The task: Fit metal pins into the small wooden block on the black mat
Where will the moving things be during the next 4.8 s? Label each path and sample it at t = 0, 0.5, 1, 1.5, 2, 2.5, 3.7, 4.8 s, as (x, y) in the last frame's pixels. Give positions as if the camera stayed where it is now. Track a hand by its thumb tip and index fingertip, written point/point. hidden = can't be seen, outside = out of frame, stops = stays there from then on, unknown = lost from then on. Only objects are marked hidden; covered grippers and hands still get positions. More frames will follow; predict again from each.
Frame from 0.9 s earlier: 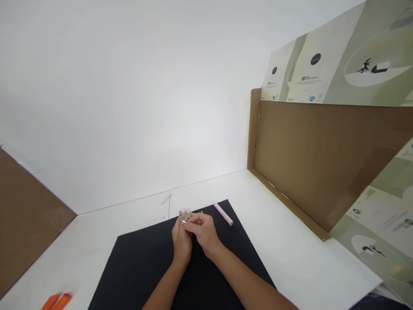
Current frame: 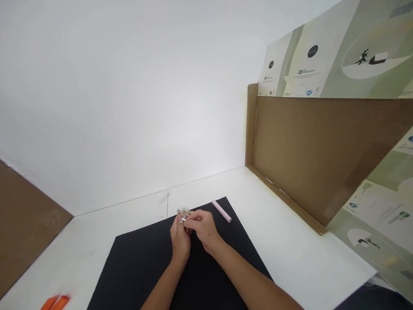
thin metal screwdriver bit: hidden hidden hidden hidden (192, 208) (194, 208) (201, 201) (211, 192)
silver metal pin: (183, 220) (183, 219) (183, 219) (183, 221) (186, 220) (187, 220) (192, 213) (194, 213)
left hand: (185, 214)/(189, 218) (183, 214)/(188, 222) (184, 213)/(188, 220) (184, 214)/(189, 218) (186, 213)/(189, 224) (185, 213)/(191, 216) (195, 213)/(197, 215) (197, 215)/(197, 213)
right hand: (184, 223)/(188, 223) (188, 216)/(191, 216) (187, 218)/(190, 218) (183, 224)/(187, 224) (193, 212)/(196, 211) (196, 211)/(198, 212) (202, 204)/(205, 204) (211, 195)/(214, 196)

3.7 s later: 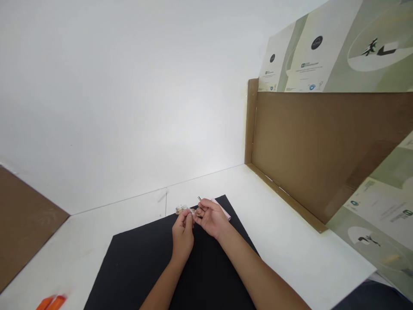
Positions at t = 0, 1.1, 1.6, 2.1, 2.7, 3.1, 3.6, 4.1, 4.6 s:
thin metal screwdriver bit: (200, 199) (210, 191) (212, 189) (212, 190) (212, 190) (210, 193) (205, 196) (208, 194) (210, 193)
silver metal pin: (191, 212) (193, 211) (193, 210) (193, 210) (194, 210) (200, 214) (200, 210) (198, 208) (200, 212)
left hand: (194, 212)/(195, 213) (195, 213)/(196, 211) (194, 212)/(194, 211) (193, 213)/(195, 212) (193, 213)/(195, 212) (199, 218)/(202, 216) (201, 222)/(202, 208) stops
right hand: (201, 202)/(203, 202) (210, 193)/(213, 194) (212, 192)/(215, 193) (212, 192)/(215, 193) (213, 193)/(215, 193) (211, 195)/(213, 195) (206, 199)/(208, 198) (208, 196)/(211, 195) (210, 194)/(213, 194)

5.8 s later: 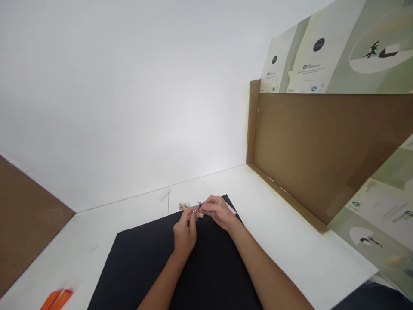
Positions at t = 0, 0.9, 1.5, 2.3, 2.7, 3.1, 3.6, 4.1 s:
right hand: (202, 207)/(205, 206) (197, 216)/(200, 212) (197, 215)/(199, 213) (195, 212)/(198, 211) (193, 215)/(197, 213) (194, 211)/(197, 211) (194, 218)/(197, 213) (195, 212)/(199, 211)

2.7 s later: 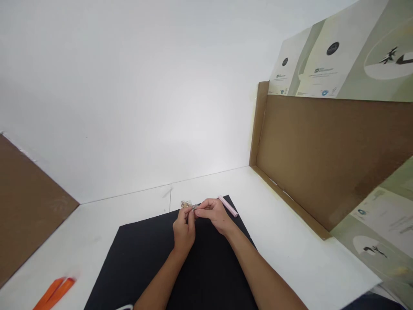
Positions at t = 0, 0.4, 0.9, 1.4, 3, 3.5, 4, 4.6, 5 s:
silver metal pin: (193, 208) (194, 208) (193, 209) (194, 208) (198, 206) (206, 210) (204, 209) stops
left hand: (193, 211)/(194, 209) (193, 211)/(195, 209) (192, 210)/(193, 208) (193, 211)/(194, 208) (196, 209)/(197, 207) (203, 212)/(206, 212) (203, 212)/(205, 212) (201, 215)/(203, 215) (200, 216)/(203, 212)

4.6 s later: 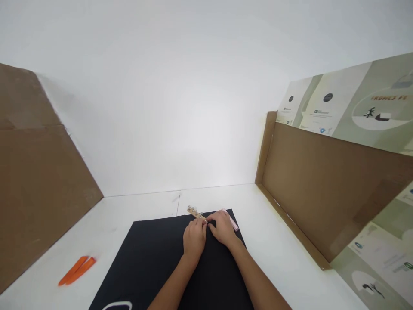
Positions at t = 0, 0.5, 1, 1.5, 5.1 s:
small wooden block with pins: (197, 214) (197, 214) (197, 214) (196, 212) (186, 224)
left hand: (204, 224)/(206, 224) (203, 224)/(206, 221) (203, 221)/(207, 219) (196, 224)/(197, 222) (176, 226)/(175, 226)
right hand: (211, 223)/(206, 221) (209, 221)/(205, 213) (209, 215)/(206, 207) (207, 219)/(210, 201) unknown

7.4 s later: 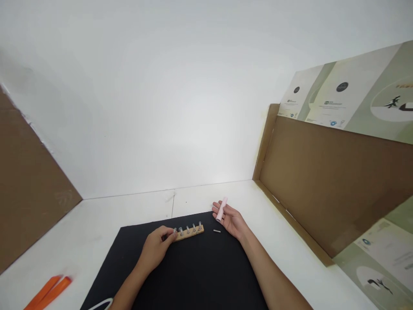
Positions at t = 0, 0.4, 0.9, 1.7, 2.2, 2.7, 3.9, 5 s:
pink electric screwdriver: (221, 209) (230, 205) (227, 203) (222, 200) (226, 201) (226, 202) (218, 188) hidden
left hand: (176, 231)/(175, 238) (172, 225)/(173, 226) (173, 227)/(173, 228) (175, 227)/(174, 226) (174, 227)/(175, 226) (174, 229)/(175, 227) (168, 226)/(172, 226) (171, 231)/(174, 229)
right hand: (221, 207)/(220, 202) (226, 202)/(229, 200) (224, 206)/(227, 197) (224, 202)/(225, 197) (222, 205)/(224, 199) (222, 204)/(223, 200) (196, 201)/(205, 188) unknown

